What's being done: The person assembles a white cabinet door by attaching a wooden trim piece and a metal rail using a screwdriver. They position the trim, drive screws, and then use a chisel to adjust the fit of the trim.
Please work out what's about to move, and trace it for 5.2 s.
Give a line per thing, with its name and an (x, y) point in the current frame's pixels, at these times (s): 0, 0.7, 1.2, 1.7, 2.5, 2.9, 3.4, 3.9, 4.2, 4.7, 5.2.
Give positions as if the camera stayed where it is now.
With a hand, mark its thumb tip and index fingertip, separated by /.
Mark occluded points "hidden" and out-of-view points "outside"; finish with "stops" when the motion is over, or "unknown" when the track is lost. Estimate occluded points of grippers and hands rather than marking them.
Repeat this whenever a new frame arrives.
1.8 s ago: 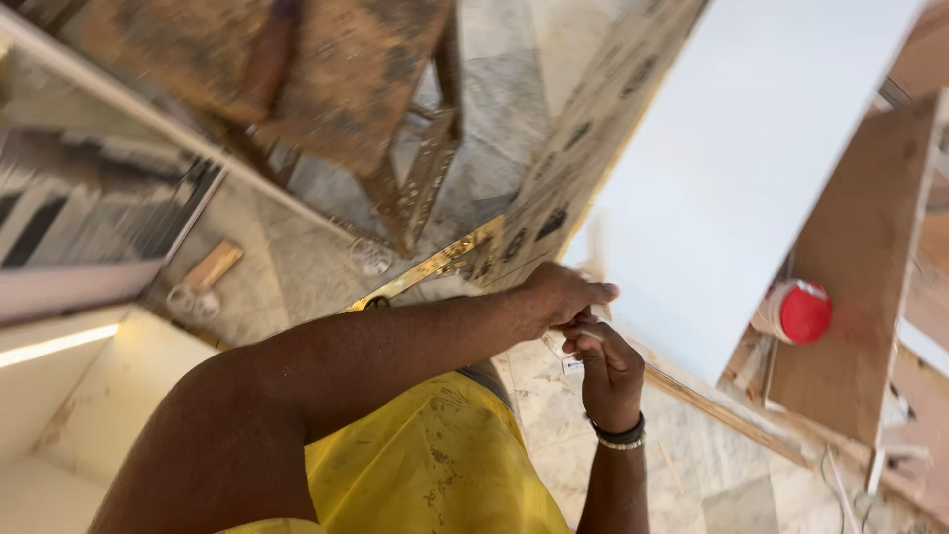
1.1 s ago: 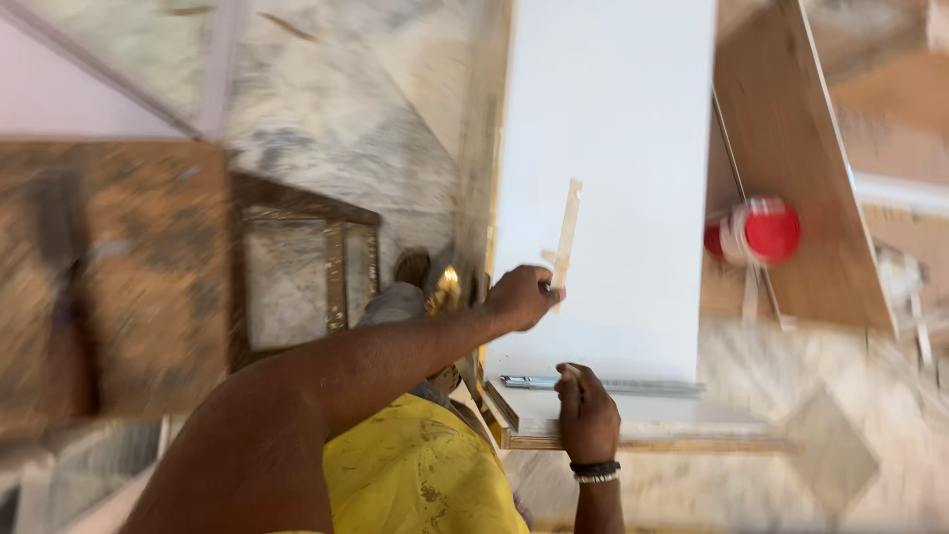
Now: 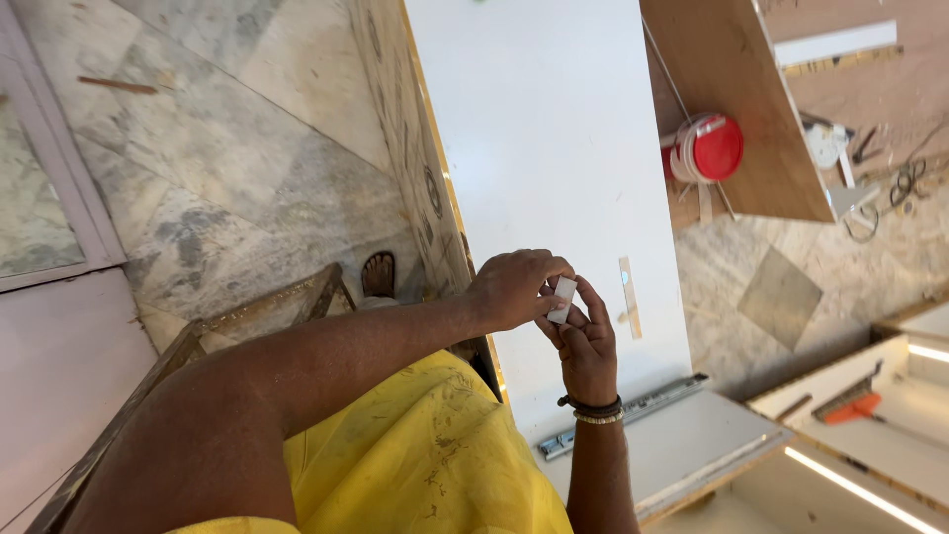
small white shim piece: (562, 300) (571, 307) (525, 247) (395, 146) (408, 8) outside outside outside outside outside outside
left hand: (564, 308)/(566, 281) (570, 311)/(588, 294) (520, 248)/(526, 229) (393, 150)/(382, 132) outside outside outside outside outside outside outside
right hand: (566, 331)/(576, 279) (577, 315)/(576, 284) (533, 248)/(539, 231) (410, 135)/(403, 114) (429, 24)/outside outside outside outside outside outside outside

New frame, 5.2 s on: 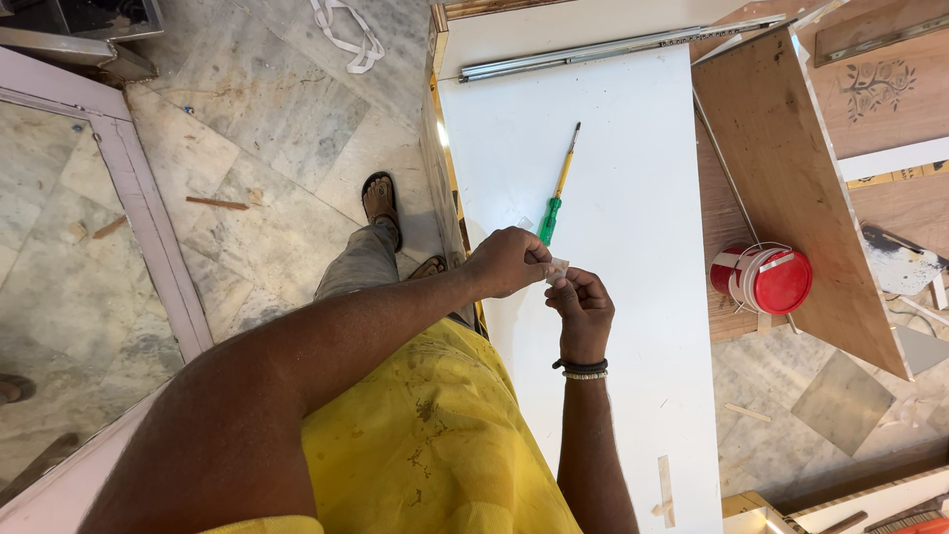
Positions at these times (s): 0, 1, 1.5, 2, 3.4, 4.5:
small white shim piece: (556, 271) (543, 288) (530, 293) (531, 292) (541, 295) (563, 294)
left hand: (553, 273)/(543, 265) (546, 290)/(527, 285) (534, 296)/(511, 286) (534, 297)/(512, 287) (521, 252)/(509, 263) (564, 299)/(552, 290)
right hand: (560, 279)/(561, 273) (561, 290)/(546, 284) (538, 297)/(533, 278) (537, 301)/(534, 281) (551, 298)/(547, 293) (567, 293)/(568, 285)

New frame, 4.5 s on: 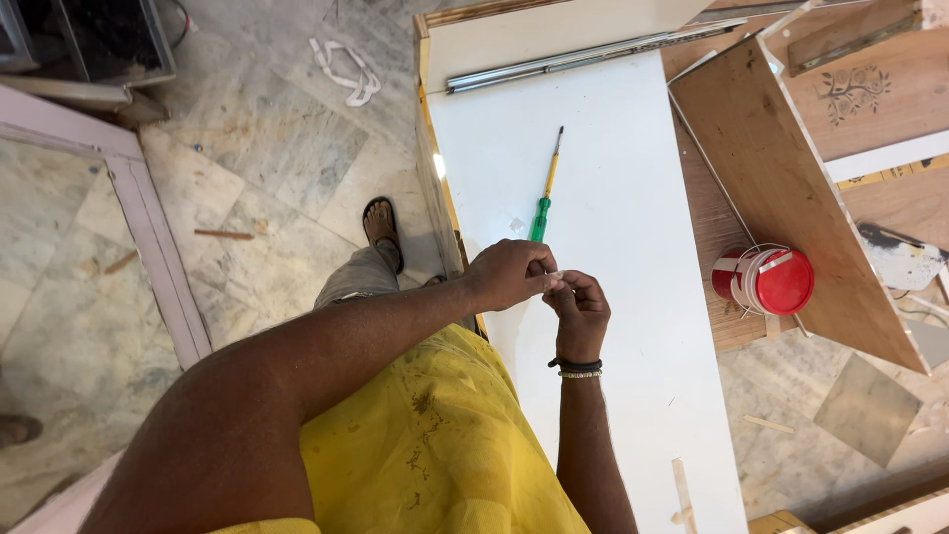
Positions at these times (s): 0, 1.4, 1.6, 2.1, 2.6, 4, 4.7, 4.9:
left hand: (555, 281)/(544, 275) (657, 34)/(647, 15) (660, 36)/(642, 19) (659, 28)/outside (655, 34)/(661, 3) (549, 108)/(556, 106) (408, 42)/(470, 73) (404, 34)/(472, 74)
right hand: (561, 281)/(561, 274) (463, 82)/(466, 82) (462, 83)/(467, 79) (461, 83)/(460, 82) (465, 88)/(462, 87) (443, 91)/(459, 85) (447, 99)/(460, 86) (493, 175)/(510, 174)

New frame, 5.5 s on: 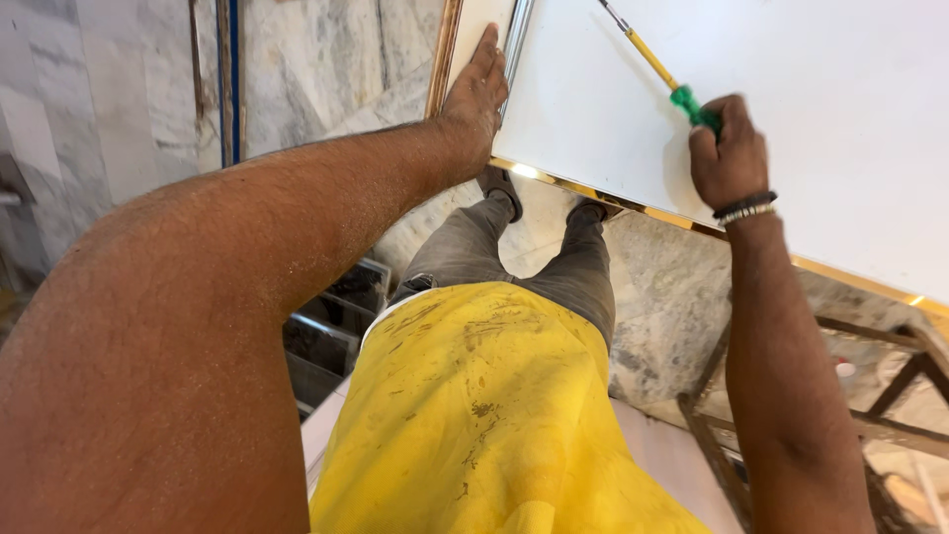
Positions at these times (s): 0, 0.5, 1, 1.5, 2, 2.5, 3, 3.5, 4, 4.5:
green-handled screwdriver: (669, 82) (604, 114) (596, 107) (594, 109) (585, 114) (580, 127) (589, 113) stops
left hand: (445, 171)/(489, 101) (459, 187)/(496, 102) (436, 192)/(490, 114) (436, 192)/(492, 114) (435, 175)/(494, 97) (481, 179)/(497, 94) (466, 182)/(498, 103) (470, 192)/(501, 107) (471, 192)/(501, 104) (471, 182)/(505, 100)
right hand: (702, 128)/(707, 117) (636, 138)/(636, 116) (627, 132)/(627, 109) (624, 134)/(623, 110) (615, 150)/(615, 113) (610, 158)/(611, 125) (618, 148)/(617, 117) (622, 144)/(621, 113) (620, 141)/(621, 111) (615, 107)/(611, 135)

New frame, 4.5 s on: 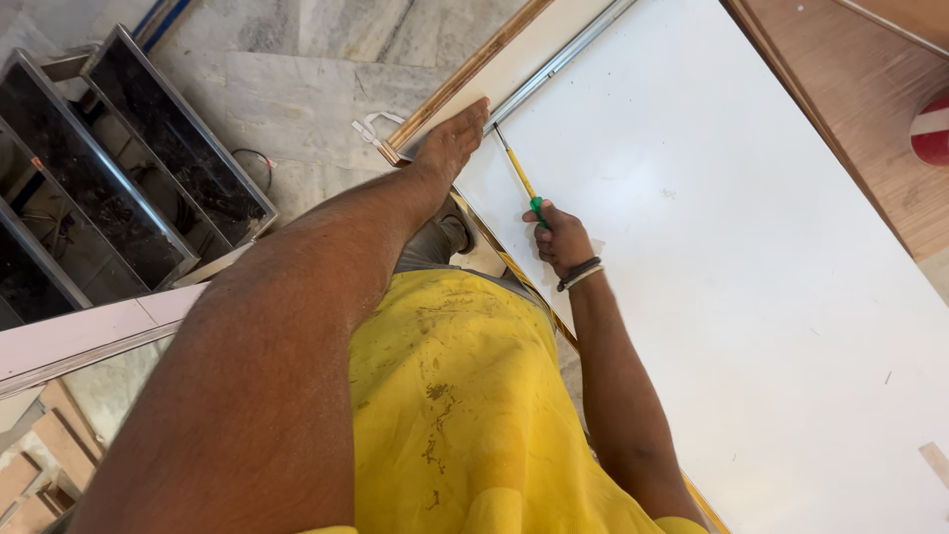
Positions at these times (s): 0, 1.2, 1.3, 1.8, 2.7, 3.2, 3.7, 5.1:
green-handled screwdriver: (526, 185) (526, 174) (526, 175) (537, 165) (528, 175) (533, 180) (536, 173) (542, 171)
left hand: (411, 182)/(473, 140) (419, 175)/(470, 132) (421, 174)/(470, 132) (417, 175)/(470, 135) (414, 177)/(461, 134) (429, 177)/(460, 144) (466, 174)/(489, 148) (563, 12)/(535, 3)
right hand: (544, 198)/(531, 216) (541, 193)/(542, 191) (533, 193)/(541, 190) (540, 189)/(552, 187) (546, 185)/(543, 189) (541, 196)/(547, 190) stops

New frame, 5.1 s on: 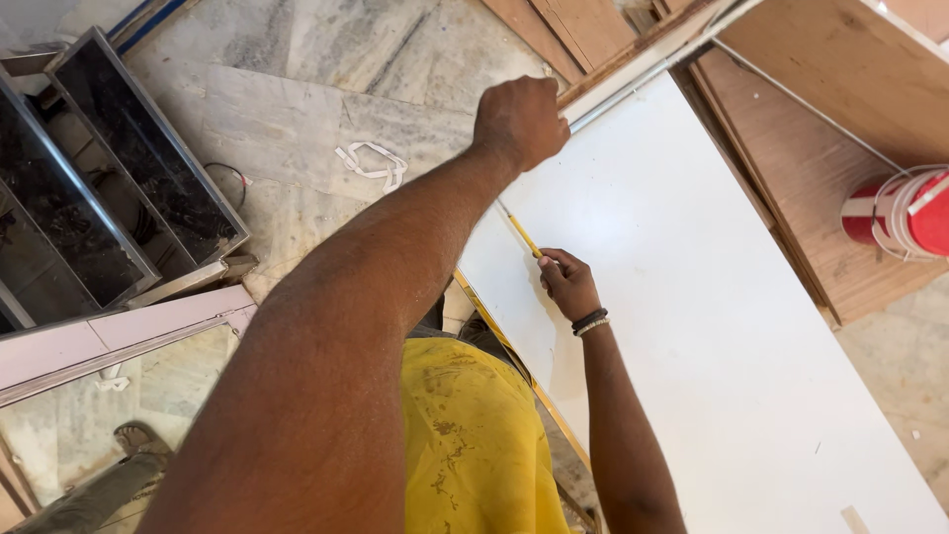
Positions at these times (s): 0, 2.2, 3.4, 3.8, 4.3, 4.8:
green-handled screwdriver: (531, 245) (524, 259) stops
right hand: (544, 261)/(539, 260) (529, 285)/(537, 271) stops

